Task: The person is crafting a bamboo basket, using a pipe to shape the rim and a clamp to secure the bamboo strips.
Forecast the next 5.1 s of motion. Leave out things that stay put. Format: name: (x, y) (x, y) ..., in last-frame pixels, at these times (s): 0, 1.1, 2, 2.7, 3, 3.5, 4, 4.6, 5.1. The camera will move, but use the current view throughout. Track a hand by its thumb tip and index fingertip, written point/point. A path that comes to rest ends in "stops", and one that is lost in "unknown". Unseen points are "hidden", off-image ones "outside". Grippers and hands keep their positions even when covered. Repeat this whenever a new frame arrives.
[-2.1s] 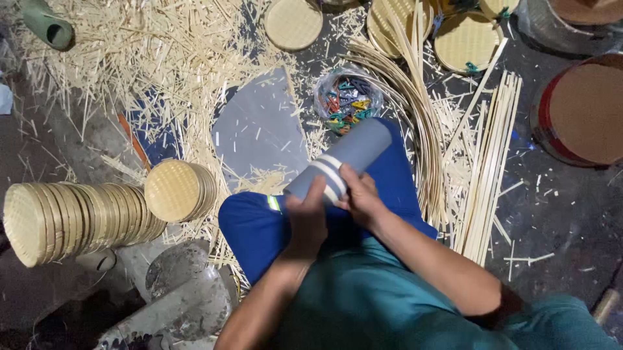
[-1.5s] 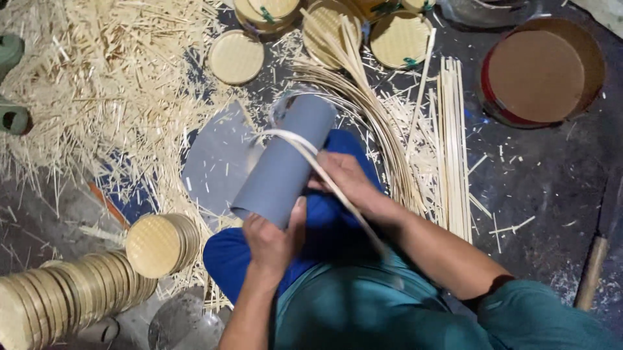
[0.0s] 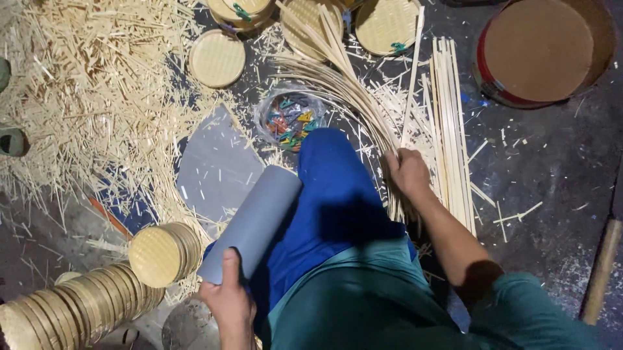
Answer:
gray plastic pipe: (250, 226) (256, 222) (249, 222) (237, 225) (218, 202) (163, 220) (170, 216) (170, 223) (179, 217)
bunch of thin bamboo strips: hidden (453, 165) (476, 163) (488, 166) (409, 177) (356, 218) (329, 231) (328, 231) (312, 237)
left hand: (229, 252)/(227, 247) (240, 244)/(239, 238) (230, 245)/(230, 237) (218, 250)/(216, 244) (206, 228)/(209, 227) (159, 251)/(162, 237) (166, 248)/(166, 236) (169, 249)/(172, 237) (180, 247)/(186, 236)
right hand: (389, 153)/(399, 157) (442, 166)/(473, 158) (478, 164)/(481, 164) (483, 162)/(491, 167) (412, 189)/(416, 193) (358, 225)/(360, 226) (358, 223)/(357, 218) (353, 217)/(357, 215) (335, 219)/(331, 212)

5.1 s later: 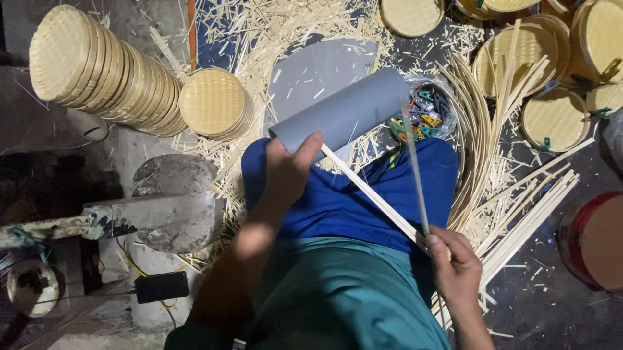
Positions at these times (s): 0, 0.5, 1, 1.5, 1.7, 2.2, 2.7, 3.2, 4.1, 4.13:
gray plastic pipe: (339, 113) (330, 116) (330, 115) (344, 119) (342, 120) (357, 134) (489, 219) (424, 108) (447, 202) (444, 201)
bunch of thin bamboo strips: (422, 240) (416, 237) (410, 232) (391, 219) (387, 217) (385, 215) (404, 242) (440, 186) (437, 201) (434, 201)
left hand: (316, 137)/(318, 131) (308, 137)/(312, 130) (310, 136)/(315, 131) (317, 140)/(320, 137) (316, 140)/(320, 137) (310, 166)/(318, 138) (363, 211)/(363, 212) (412, 132)/(391, 132) (426, 232)/(419, 216) (426, 230)/(418, 216)
right hand: (432, 238)/(429, 229) (418, 217)/(416, 215) (418, 235)/(417, 237) (386, 225)/(389, 207) (384, 224)/(386, 206) (383, 222)/(385, 203) (434, 232)/(420, 217) (451, 248)/(457, 220) (452, 224)/(426, 223) (453, 221)/(425, 214)

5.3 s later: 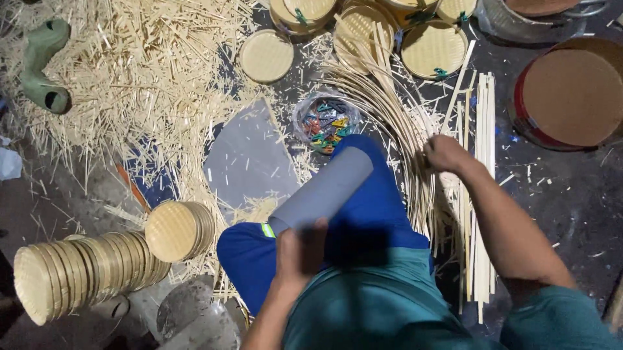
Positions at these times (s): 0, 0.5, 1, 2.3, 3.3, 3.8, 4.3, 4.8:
gray plastic pipe: (321, 192) (310, 191) (313, 187) (207, 187) (215, 184) (207, 192) (214, 191) (208, 193)
bunch of thin bamboo strips: hidden (481, 190) (493, 192) (361, 243) (344, 236) (363, 239) (358, 240) (366, 235)
left hand: (322, 220)/(319, 216) (303, 214)/(298, 210) (309, 212)/(309, 205) (205, 212)/(205, 204) (206, 215)/(208, 204) (200, 218)/(202, 207) (202, 220)/(205, 207) (201, 219)/(207, 209)
right hand: (423, 147)/(427, 157) (482, 190)/(488, 193) (495, 190)/(499, 194) (380, 234)/(384, 223) (359, 230)/(354, 222) (396, 232)/(399, 235) (386, 237)/(391, 240) (404, 213)/(402, 214)

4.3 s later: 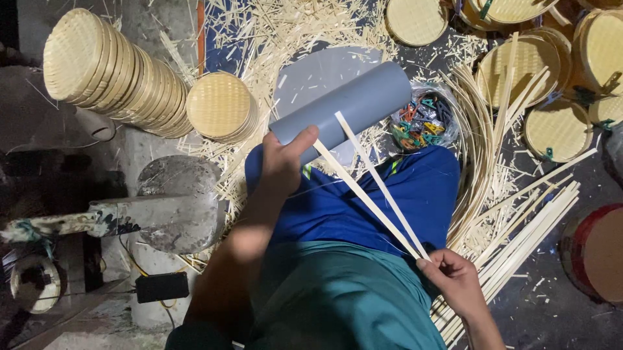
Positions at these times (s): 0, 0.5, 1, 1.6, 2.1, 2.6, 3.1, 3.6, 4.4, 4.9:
gray plastic pipe: (341, 112) (334, 109) (339, 112) (349, 119) (360, 127) (526, 332) (441, 95) (421, 194) (537, 87) (387, 152)
bunch of thin bamboo strips: (422, 256) (433, 258) (414, 246) (389, 220) (387, 214) (406, 299) (421, 163) (432, 193) (361, 276) (416, 156)
left hand: (312, 130)/(316, 119) (311, 129)/(315, 121) (315, 132)/(318, 124) (322, 138)/(327, 130) (323, 146)/(330, 134) (411, 284)/(422, 271) (390, 130)/(371, 106) (409, 226)/(414, 220) (258, 155)/(266, 149) (384, 203)/(365, 199)
right hand: (422, 263)/(424, 268) (455, 257)/(451, 256) (419, 258)/(419, 245) (386, 224)/(386, 206) (388, 224)/(390, 205) (471, 250)/(455, 237) (432, 223)/(435, 200) (465, 214)/(471, 213) (375, 276)/(345, 253) (441, 201)/(423, 173)

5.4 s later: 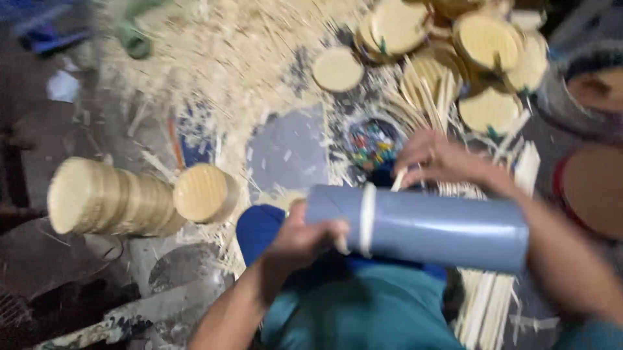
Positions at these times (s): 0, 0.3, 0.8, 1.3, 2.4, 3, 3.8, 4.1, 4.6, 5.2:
gray plastic pipe: (417, 227) (364, 184) (363, 174) (346, 132) (357, 174) (355, 174) (276, 126) (266, 135) (266, 142) (260, 148)
bunch of thin bamboo strips: (368, 214) (364, 182) (360, 176) (368, 114) (458, 170) hidden hidden hidden hidden hidden
bunch of thin bamboo strips: hidden hidden hidden hidden hidden (496, 241) (410, 221) (389, 221) (386, 226) (374, 231)
left hand: (336, 221)/(339, 206) (368, 216)/(367, 207) (357, 191)/(355, 192) (349, 174)/(346, 174) (356, 198)/(348, 191) (355, 198)/(349, 194) (265, 151)/(263, 148) (251, 159)/(249, 151) (252, 163)/(252, 156) (247, 165)/(248, 159)
right hand: (404, 161)/(397, 155) (384, 192)/(386, 183) (380, 175)/(356, 176) (378, 158)/(380, 144) (453, 201)/(446, 219) (498, 242)/(499, 245) (410, 234)/(414, 237) (399, 231)/(401, 236) (401, 223)/(396, 220) (392, 234)/(392, 233)

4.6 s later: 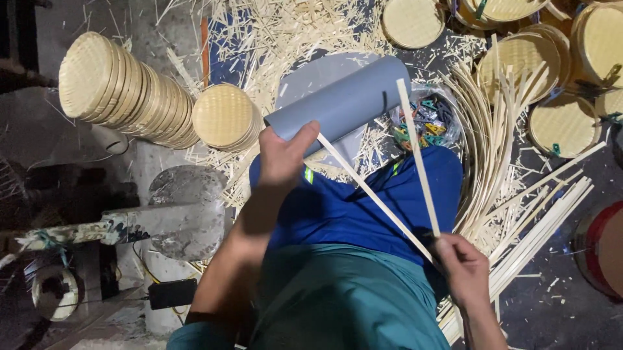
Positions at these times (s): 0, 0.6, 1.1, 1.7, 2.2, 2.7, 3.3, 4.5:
gray plastic pipe: (338, 106) (328, 110) (339, 115) (364, 126) (373, 117) (421, 147) (427, 192) (469, 171)
bunch of thin bamboo strips: (432, 248) (417, 248) (407, 242) (393, 227) (399, 236) (465, 162) (444, 187) (484, 135)
left hand: (314, 125)/(315, 115) (308, 126)/(310, 117) (313, 132)/(318, 125) (311, 158)/(321, 134) (321, 167)/(325, 135) (412, 173)/(382, 178) (421, 223)/(415, 221) (461, 213)/(453, 199)
right hand: (441, 243)/(436, 237) (426, 250)/(427, 249) (415, 249)/(415, 249) (393, 233)/(395, 214) (402, 245)/(398, 225) (494, 195)/(485, 180) (479, 196)/(479, 190) (481, 189)/(482, 193)

